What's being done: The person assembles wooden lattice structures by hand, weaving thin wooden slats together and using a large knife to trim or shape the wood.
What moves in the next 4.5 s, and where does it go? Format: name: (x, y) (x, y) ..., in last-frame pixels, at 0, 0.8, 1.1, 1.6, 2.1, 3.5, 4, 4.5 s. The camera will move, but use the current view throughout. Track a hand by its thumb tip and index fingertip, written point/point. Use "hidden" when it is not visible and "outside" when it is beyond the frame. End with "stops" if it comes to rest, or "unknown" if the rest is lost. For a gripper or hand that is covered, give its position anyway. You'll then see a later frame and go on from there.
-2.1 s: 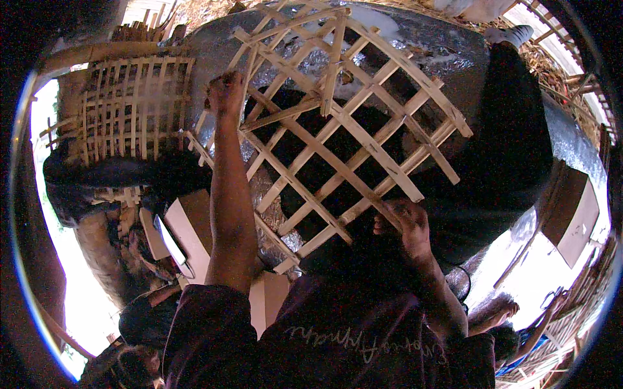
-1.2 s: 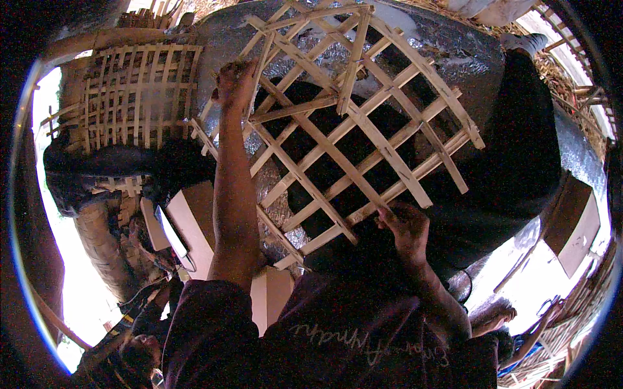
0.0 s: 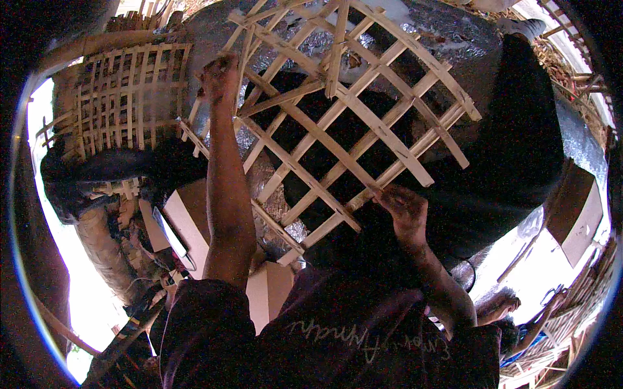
right hand: (385, 197)/(381, 191) (415, 206)/(391, 192) (417, 200)/(390, 184) (388, 212)/(395, 186) (406, 195)/(396, 182) (396, 198)/(383, 182) (388, 203)/(384, 185) (416, 188)/(388, 171)

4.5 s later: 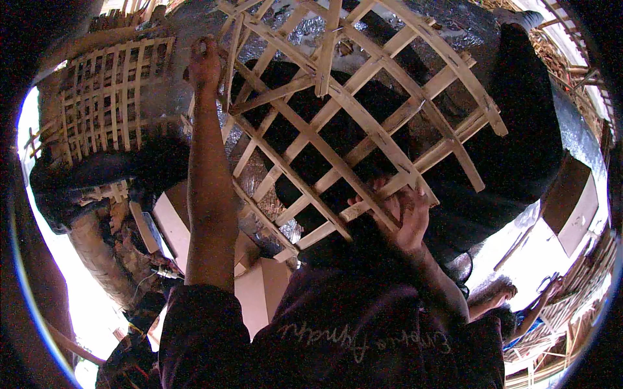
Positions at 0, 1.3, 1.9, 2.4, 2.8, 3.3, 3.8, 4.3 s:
bamboo lattice panel with diamond brace: (329, 115) (327, 120) outside hidden outside (295, 3) (290, 3) outside
left hand: (222, 41)/(212, 37) (218, 33)/(208, 36) outside (110, 45)/(121, 32) (170, 113)/(169, 105) (166, 112)/(166, 106) (162, 121)/(163, 112) (167, 124)/(165, 114)
right hand: (416, 187)/(386, 168) (360, 199)/(353, 187) (425, 106)/(398, 75) unknown

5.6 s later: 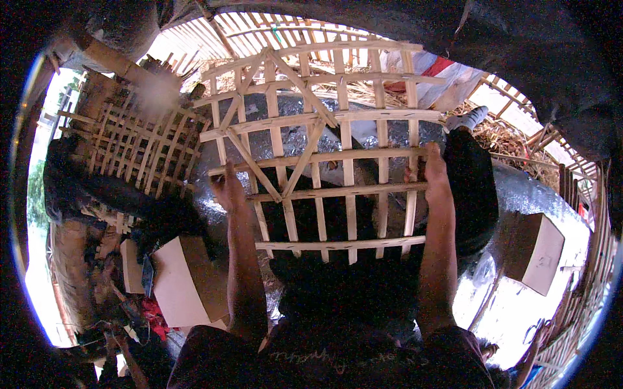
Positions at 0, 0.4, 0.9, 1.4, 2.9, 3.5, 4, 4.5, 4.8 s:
bamboo lattice panel with diamond brace: (319, 146) (321, 149) (321, 151) (323, 152) (336, 147) (324, 149) (321, 144) stops
left hand: (225, 163)/(223, 163) (233, 161)/(220, 165) (237, 162)/(227, 165) (235, 162)/(223, 170) (229, 163)/(211, 168) (229, 166)/(208, 173) (237, 161)/(212, 170) (238, 161)/(219, 168) (237, 162)/(219, 168)
right hand: (430, 145)/(422, 155) (429, 143)/(414, 154) (430, 143)/(413, 153) (427, 144)/(411, 153) (442, 154)/(426, 159) (435, 143)/(420, 160) (439, 149)/(438, 147) (418, 152)/(426, 151) (418, 151)/(422, 150)

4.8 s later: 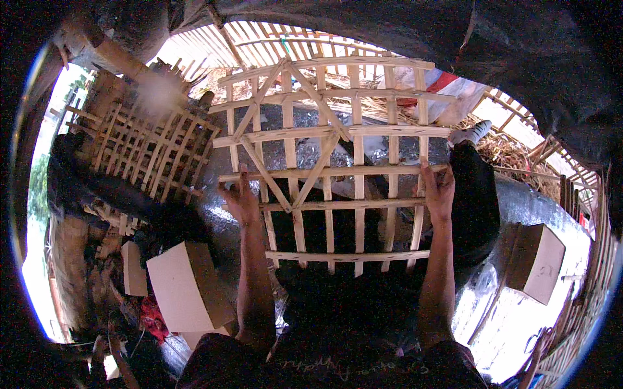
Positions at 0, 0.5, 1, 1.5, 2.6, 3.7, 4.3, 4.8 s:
bamboo lattice panel with diamond brace: (329, 158) (332, 157) (342, 154) (337, 157) stops
right hand: (425, 165)/(428, 163) (436, 162)/(432, 162) (445, 174)/(454, 161) (454, 167)/(446, 156) (432, 166)/(437, 164) (440, 163)/(442, 163) (421, 172)/(444, 157) (430, 167)/(445, 156)

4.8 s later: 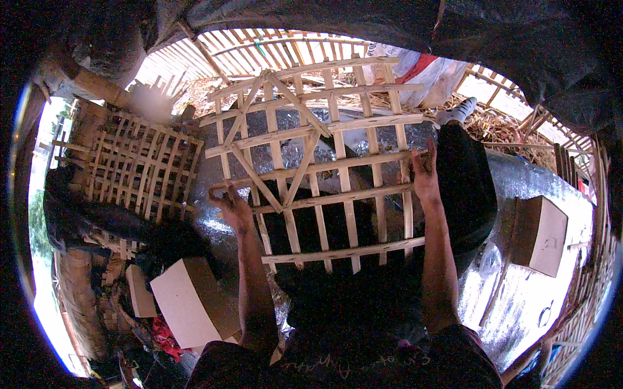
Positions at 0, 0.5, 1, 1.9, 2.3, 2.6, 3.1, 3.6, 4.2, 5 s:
bamboo lattice panel with diamond brace: (317, 156) (315, 157) (313, 158) (316, 157) (317, 153) (315, 153) (319, 149) (321, 80) (512, 120) (555, 150)
left hand: (230, 183)/(209, 188) (227, 183)/(208, 190) (225, 185)/(209, 190) (234, 185)/(213, 186) (237, 184)/(218, 183) (235, 185)/(214, 184) (228, 185)/(211, 184) (182, 108)/(176, 101) (352, 204)/(355, 188) (384, 165)/(391, 160)
right hand: (414, 152)/(429, 138) (412, 152)/(426, 138) (411, 161)/(421, 142) (415, 150)/(427, 144) (412, 157)/(420, 146) (414, 149)/(417, 149) (417, 152)/(412, 156) (474, 108)/(450, 106) (561, 229)/(584, 218) (576, 306)/(578, 285)

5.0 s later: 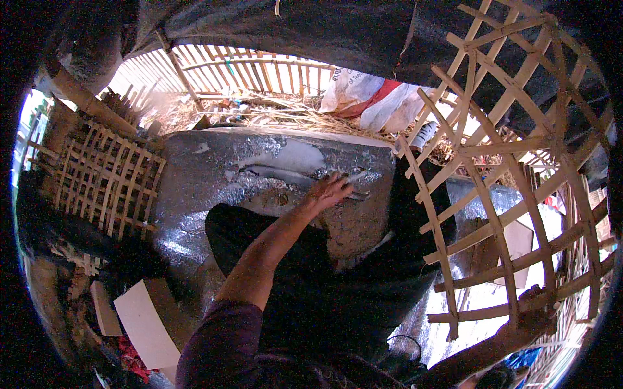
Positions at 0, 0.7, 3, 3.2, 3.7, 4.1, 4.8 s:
bamboo lattice panel with diamond brace: (516, 170) (510, 180) (356, 100) (332, 84) (329, 83) (316, 72) (268, 123)
large knife: (303, 181) (299, 183) (320, 200) stops
left hand: (340, 190)/(347, 185) (335, 176)/(337, 167) (241, 199)/(237, 203) (222, 185)/(218, 187) (206, 171)/(208, 174) (166, 125)/(175, 133) (131, 119)/(133, 115)
right hand: (547, 314)/(547, 294) (538, 311)/(544, 299) (379, 175)/(385, 165) (383, 165)/(388, 159) (380, 158)/(375, 157) (370, 164)/(365, 164) (298, 217)/(292, 212)

